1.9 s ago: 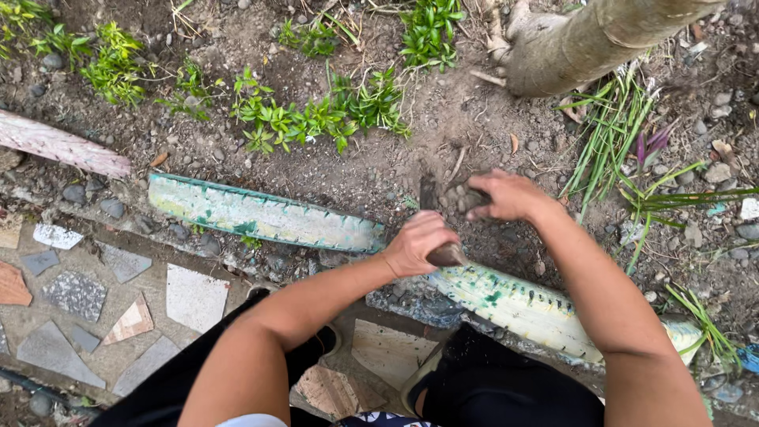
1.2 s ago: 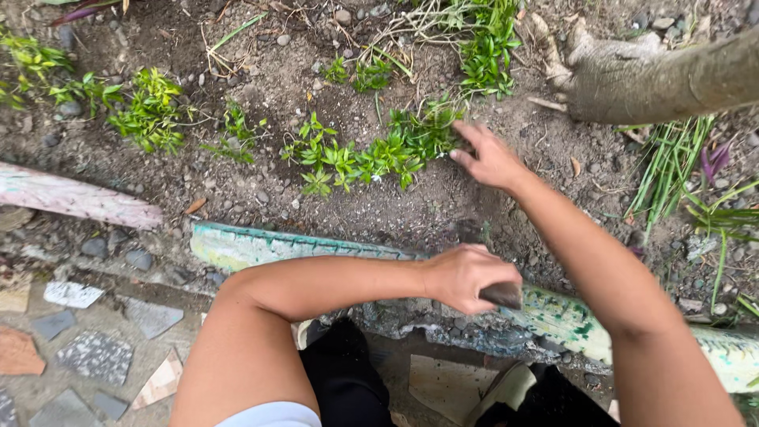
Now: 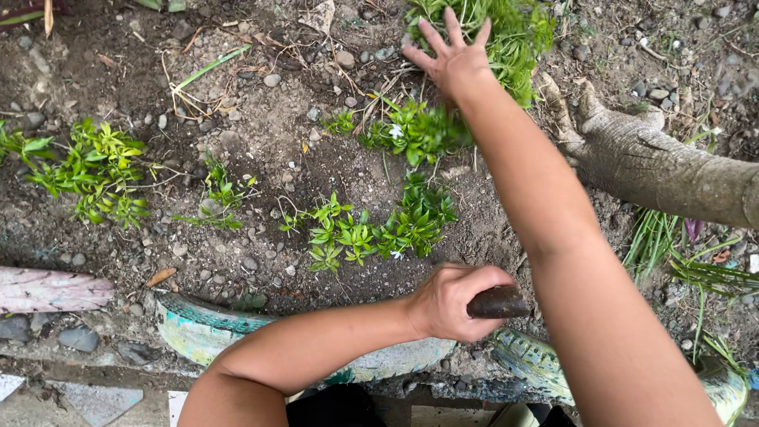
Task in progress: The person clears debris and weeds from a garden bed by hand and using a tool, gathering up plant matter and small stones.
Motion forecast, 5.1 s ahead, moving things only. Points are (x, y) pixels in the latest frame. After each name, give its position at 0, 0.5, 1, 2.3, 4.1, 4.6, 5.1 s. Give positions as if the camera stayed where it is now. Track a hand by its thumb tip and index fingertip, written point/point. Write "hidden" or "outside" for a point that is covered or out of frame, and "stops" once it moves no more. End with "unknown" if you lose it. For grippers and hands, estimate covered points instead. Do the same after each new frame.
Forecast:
machete with dark wooden handle: (489, 301) (472, 270) (461, 260) (447, 235) (488, 170) (516, 236) (570, 264)
large bunch of leafy cuttings: (480, 42) (556, 128) (713, 281) (677, 283) stops
leafy sprig with white flower: (421, 130) (451, 152) (608, 246) (610, 238) stops
left hand: (502, 311)/(507, 290) (495, 278)/(491, 254) (495, 268)/(481, 249) (481, 236)/(461, 226) (531, 136)/(523, 132) (562, 217)/(535, 210) (583, 268)/(585, 257)
right hand: (448, 99)/(402, 42) (506, 154)/(509, 126) (674, 277)/(687, 263) (396, 121)/(387, 112) (489, 258)/(491, 245) (498, 249)/(496, 238) (477, 194)/(457, 176)

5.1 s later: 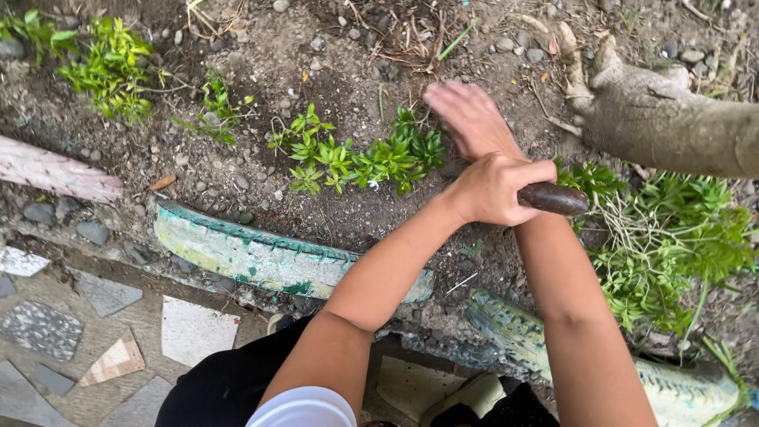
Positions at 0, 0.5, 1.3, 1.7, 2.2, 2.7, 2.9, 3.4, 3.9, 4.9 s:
machete with dark wooden handle: (528, 193) (520, 185) (443, 127) (433, 128) (423, 126) (451, 128) (426, 131) (448, 123) (434, 120) (446, 127)
dark green leafy sprig: (417, 136) (493, 133) (551, 182) stops
small blue-green fern leaf: (470, 250) (470, 250) (470, 250) (470, 250) (480, 218) hidden hidden hidden hidden hidden
left hand: (541, 201)/(543, 185) (544, 195)/(545, 184) (447, 113)/(448, 103) (441, 108)/(444, 96) (446, 113)/(451, 102) (459, 118)/(461, 102) (448, 112)/(448, 97) (457, 113)/(457, 103) (446, 95)/(446, 88) (455, 110)/(456, 100)
right hand: (459, 128)/(439, 102) (519, 149)/(527, 129) (471, 208)/(470, 193) (463, 250)/(479, 237) (491, 225)/(491, 215) (495, 203)/(486, 182) (478, 219)/(461, 187) (481, 207)/(474, 200) (477, 203)/(466, 182) (463, 215)/(461, 209)

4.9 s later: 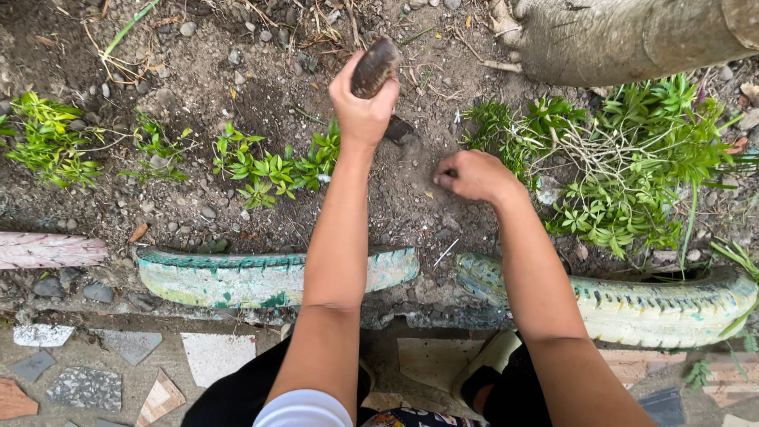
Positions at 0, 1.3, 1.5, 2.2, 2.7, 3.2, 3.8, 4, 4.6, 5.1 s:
machete with dark wooden handle: (384, 104) (399, 93) (400, 91) (492, 161) (374, 74) (402, 85) (405, 56) (424, 75) (410, 65) (417, 79)
small blue-green fern leaf: hidden hidden hidden hidden (467, 89) (466, 95) (459, 101) stops
left hand: (388, 85)/(386, 74) (411, 79)/(401, 55) (421, 86)/(417, 69) (520, 160)/(525, 141) (398, 34)/(369, 28) (416, 41)/(403, 37) (423, 27)/outside (447, 43)/(440, 15) (427, 49)/(419, 18) (441, 62)/(436, 33)
right hand: (439, 185)/(436, 179) (435, 180)/(437, 165) (438, 168)/(446, 160) (459, 62)/(478, 2) (476, 95)/(460, 81) (471, 104)/(458, 91) (465, 102)/(460, 88) stops

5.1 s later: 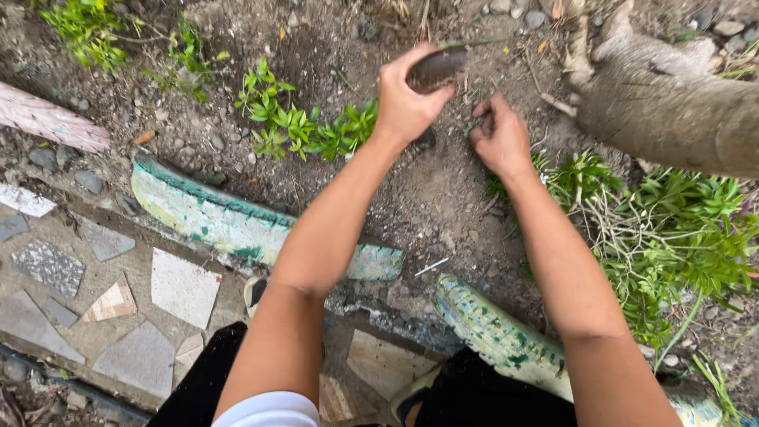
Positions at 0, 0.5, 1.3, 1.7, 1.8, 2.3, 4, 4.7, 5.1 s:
machete with dark wooden handle: (427, 97) (411, 90) (419, 138) (437, 115) (423, 113) (398, 92) (475, 101) (443, 83) (429, 131)
small blue-green fern leaf: (470, 133) (469, 131) (469, 134) (469, 135) (468, 135) (464, 137) hidden (447, 159) (447, 159)
left hand: (456, 88)/(459, 58) (428, 78)/(422, 63) (443, 133)/(442, 104) (456, 114)/(459, 89) (434, 106)/(436, 82) (404, 71)/(412, 55) (473, 114)/(488, 65) (463, 86)/(464, 68) (443, 140)/(449, 115)
right hand: (480, 137)/(481, 120) (479, 137)/(480, 120) (477, 131)/(478, 117) (476, 133)/(478, 118) (477, 133)/(479, 118) (474, 134)/(477, 122) (440, 125)/(426, 112) (431, 216)/(435, 201) (464, 182)/(480, 174)

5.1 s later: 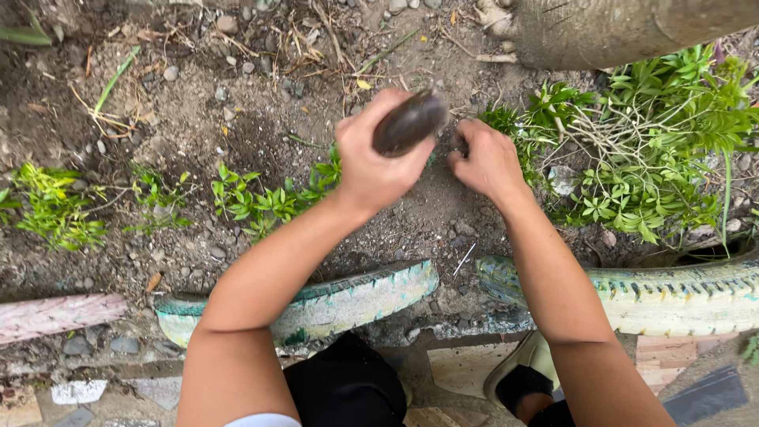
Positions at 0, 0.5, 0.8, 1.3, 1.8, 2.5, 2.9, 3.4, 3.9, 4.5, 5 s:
machete with dark wooden handle: (409, 133) (444, 228) (435, 229) (426, 223) (388, 125) (398, 108) (412, 117) (423, 99) (397, 75) (407, 104) (417, 116)
small blue-green fern leaf: (427, 144) (427, 144) (427, 144) (427, 144) (433, 144) (443, 136) (447, 137) (447, 140) stops
left hand: (426, 134)/(421, 109) (460, 260)/(471, 235) (459, 237)/(467, 224) (444, 239)/(455, 225) (410, 90)/(406, 74) (424, 102)/(424, 76) (438, 115)/(445, 87) (448, 72)/(450, 54) (411, 47)/(409, 36) (430, 81)/(429, 59) (440, 112)/(444, 90)
right hand: (454, 156)/(464, 142) (458, 157)/(461, 144) (459, 161)/(459, 149) (450, 155)/(444, 136) (451, 148)/(448, 132) (455, 134)/(456, 127) (467, 133)/(454, 123) (462, 147)/(454, 136) (463, 144)/(456, 136) (468, 131)/(460, 127) (470, 132)/(464, 128)

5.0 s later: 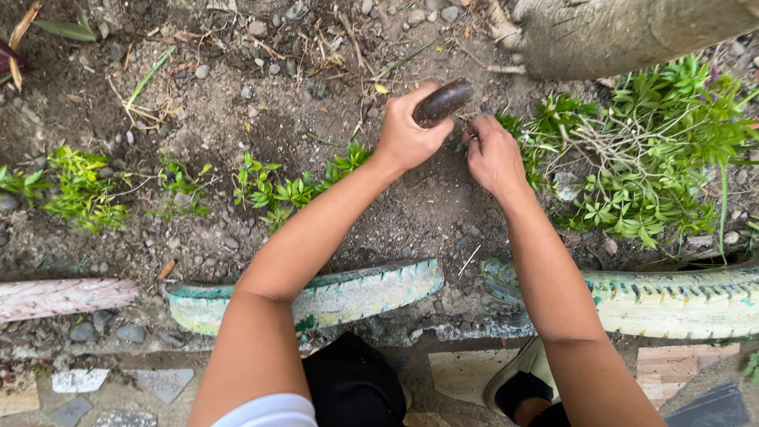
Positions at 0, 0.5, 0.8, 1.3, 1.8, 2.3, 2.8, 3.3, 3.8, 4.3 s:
machete with dark wooden handle: (429, 119) (458, 235) (441, 224) (451, 203) (429, 234) (420, 220) (459, 248) (484, 200) (506, 183) (527, 225)
dark green leafy sprig: (519, 136) (519, 136) (519, 136) (519, 136) (519, 136) (519, 136) (520, 148) (558, 257) (567, 279) (598, 280)
small blue-green fern leaf: (461, 146) (455, 144) (405, 53) (329, 18) stops
left hand: (451, 115)/(455, 94) (472, 262)/(476, 252) (452, 230)/(456, 215) (466, 211)/(467, 185) (411, 250)/(407, 218) (424, 253)/(424, 214) (446, 265)/(450, 241) (496, 234)/(490, 220) (525, 228)/(513, 215) (537, 252)/(555, 185)
right hand: (478, 137)/(472, 133) (467, 151)/(461, 146) (436, 137)/(450, 75) (577, 157)/(580, 151) (587, 154)/(599, 144) (591, 150)/(588, 137) (547, 142)/(549, 130) (604, 228)/(587, 210) (583, 211)/(567, 185) (575, 204)/(566, 189)

